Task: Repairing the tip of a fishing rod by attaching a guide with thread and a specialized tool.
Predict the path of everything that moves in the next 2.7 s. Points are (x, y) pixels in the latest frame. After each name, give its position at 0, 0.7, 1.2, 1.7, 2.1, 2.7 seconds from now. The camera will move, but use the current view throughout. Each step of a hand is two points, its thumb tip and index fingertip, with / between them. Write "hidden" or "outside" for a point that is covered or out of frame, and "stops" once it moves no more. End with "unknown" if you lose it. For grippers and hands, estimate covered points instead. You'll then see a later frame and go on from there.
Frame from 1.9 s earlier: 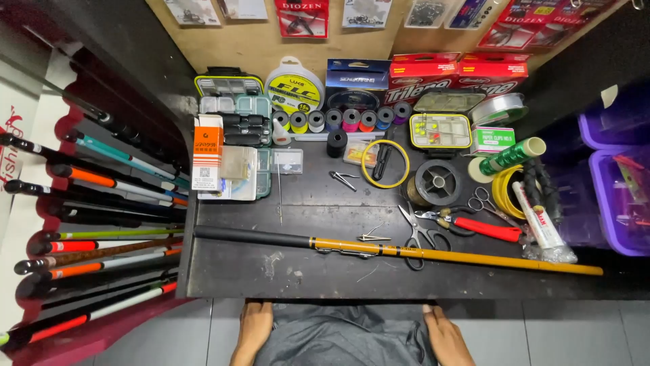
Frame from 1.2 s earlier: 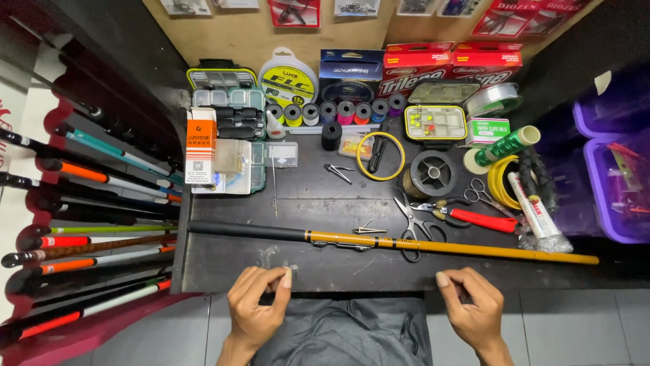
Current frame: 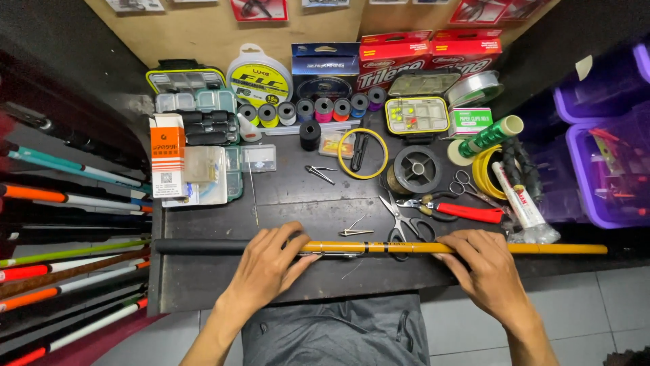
yellow and black telescopic fishing rod: (381, 247) (369, 253) (365, 253) (362, 263) (399, 297) (444, 288)
left hand: (316, 254)/(305, 241) (305, 257)/(296, 241) (297, 259)/(293, 241) (298, 275)/(291, 262) (290, 343)/(275, 326) outside/(281, 361)
right hand: (439, 256)/(440, 241) (431, 255)/(434, 241) (427, 249)/(430, 233) (431, 258)/(432, 241) (425, 306)/(423, 283) (366, 349)/(376, 334)

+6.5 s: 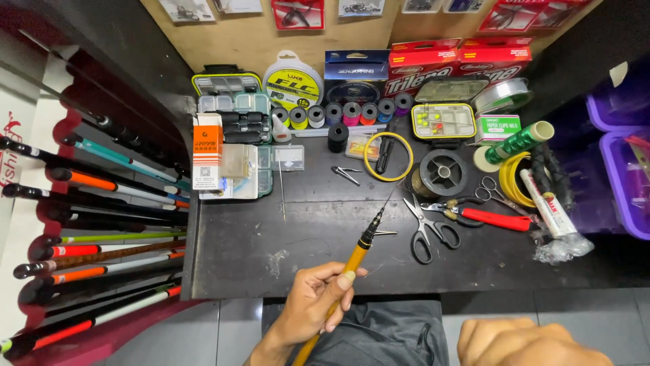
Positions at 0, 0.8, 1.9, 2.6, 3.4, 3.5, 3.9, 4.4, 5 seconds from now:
yellow and black telescopic fishing rod: (350, 267) (364, 281) (367, 289) (366, 291) (362, 309) (362, 315) (354, 319) (347, 316) (303, 317)
left hand: (349, 278)/(368, 275) (358, 286)/(382, 288) (354, 296)/(381, 305) (352, 298)/(380, 304) (350, 316)/(375, 322) (348, 324)/(372, 330) (301, 355)/(323, 354) (252, 365)/outside (247, 350)/outside
right hand: outside/(491, 364) (421, 265)/(405, 250) (405, 257)/(393, 252) (410, 263)/(392, 250) (406, 281)/(396, 268) (420, 278)/(413, 265) (448, 265)/(449, 232) (427, 279)/(457, 227) (334, 290)/(350, 251)

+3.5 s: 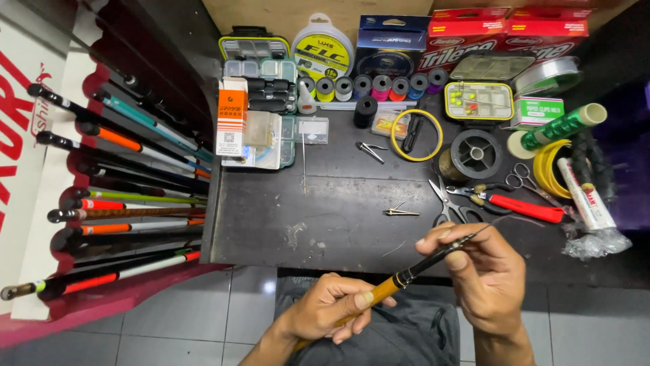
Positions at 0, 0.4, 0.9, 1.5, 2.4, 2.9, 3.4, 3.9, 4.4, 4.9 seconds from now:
yellow and black telescopic fishing rod: (386, 289) (375, 293) (366, 290) (318, 290) (362, 271) (359, 247) (362, 251) (364, 250) (362, 250) (358, 251)
left hand: (370, 296)/(392, 305) (317, 324)/(338, 325) (266, 331)/(279, 342) (259, 318)/(265, 344) (355, 302)/(365, 273) (365, 267)/(373, 276) (370, 268)/(378, 275) (371, 268)/(379, 276) (369, 268)/(377, 275) (369, 269)/(374, 273)
right hand: (454, 253)/(445, 241) (488, 241)/(488, 210) (467, 252)/(502, 202) (362, 259)/(381, 221) (389, 258)/(382, 229) (480, 282)/(469, 287) (413, 285)/(403, 288) (442, 289)/(443, 277) (456, 277)/(456, 278) (548, 251)/(549, 250)

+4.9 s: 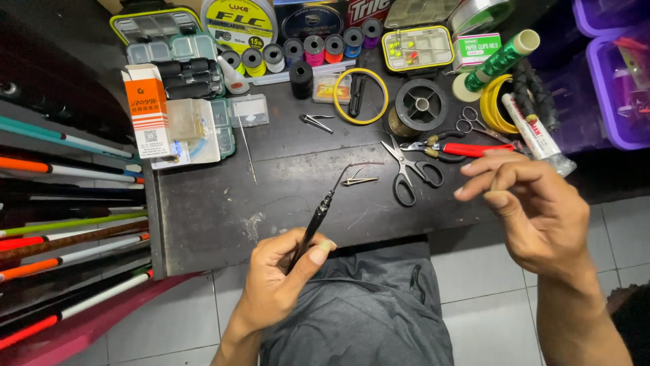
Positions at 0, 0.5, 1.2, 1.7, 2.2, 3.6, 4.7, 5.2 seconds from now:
yellow and black telescopic fishing rod: (310, 233) (311, 251) (205, 239) (199, 231) (266, 211) (326, 213) (329, 222) (326, 218)
left hand: (323, 249)/(331, 252) (343, 280)/(333, 211) (235, 248)/(254, 260) (230, 232)/(244, 249) (291, 221)/(300, 237) (339, 224)/(345, 239) (344, 229)/(311, 265) (329, 234)/(329, 206)
right hand: (495, 193)/(496, 191) (362, 240)/(368, 235) (512, 173)/(509, 164) unknown

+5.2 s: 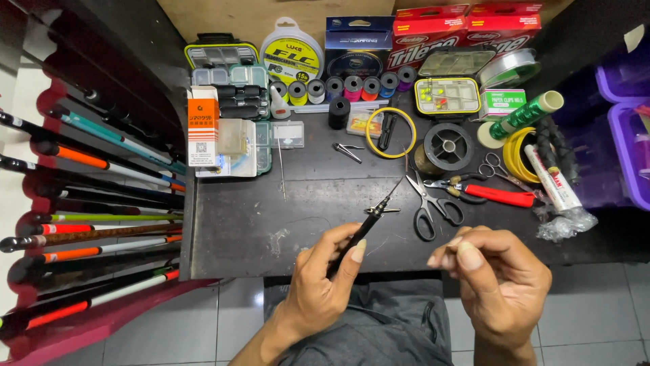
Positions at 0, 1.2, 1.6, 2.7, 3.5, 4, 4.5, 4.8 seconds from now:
yellow and black telescopic fishing rod: (357, 238) (364, 250) (376, 238) (377, 238) (378, 248) (374, 248) stops
left hand: (359, 253)/(360, 227) (374, 252)/(358, 233) (376, 249)/(371, 234) (369, 250)/(379, 229) (365, 257)/(385, 238) (363, 256)/(381, 235) (365, 243)/(385, 239) (374, 240)/(387, 247)
right hand: (466, 252)/(456, 252) (391, 251)/(395, 247) (390, 248)/(392, 242) (409, 265)/(423, 226) (396, 251)/(393, 251) (400, 253)/(397, 252) (405, 255)/(402, 252) (410, 259)/(404, 249)

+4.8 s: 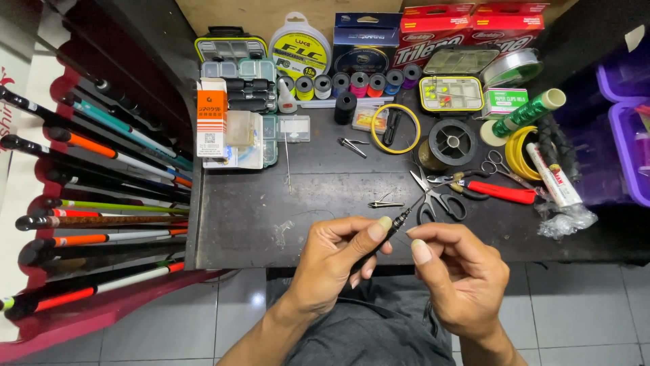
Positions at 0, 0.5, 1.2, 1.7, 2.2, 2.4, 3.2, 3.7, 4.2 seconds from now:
yellow and black telescopic fishing rod: (382, 239) (382, 235) (386, 242) (386, 239) (402, 218) (405, 214) (401, 218) (398, 213) (399, 210)
left hand: (384, 226)/(395, 235) (382, 224)/(392, 235) (383, 230)/(404, 232) (383, 227)/(398, 233) (393, 229)/(393, 221) (392, 224)/(394, 219) (391, 215)/(390, 214) stops
right hand: (419, 246)/(412, 237) (420, 255)/(429, 219) (404, 244)/(400, 225) (397, 237)/(397, 225) (405, 225)/(406, 214) (406, 221)/(409, 214) (409, 218)/(417, 213) (426, 225)/(423, 224) (428, 223)/(425, 225)

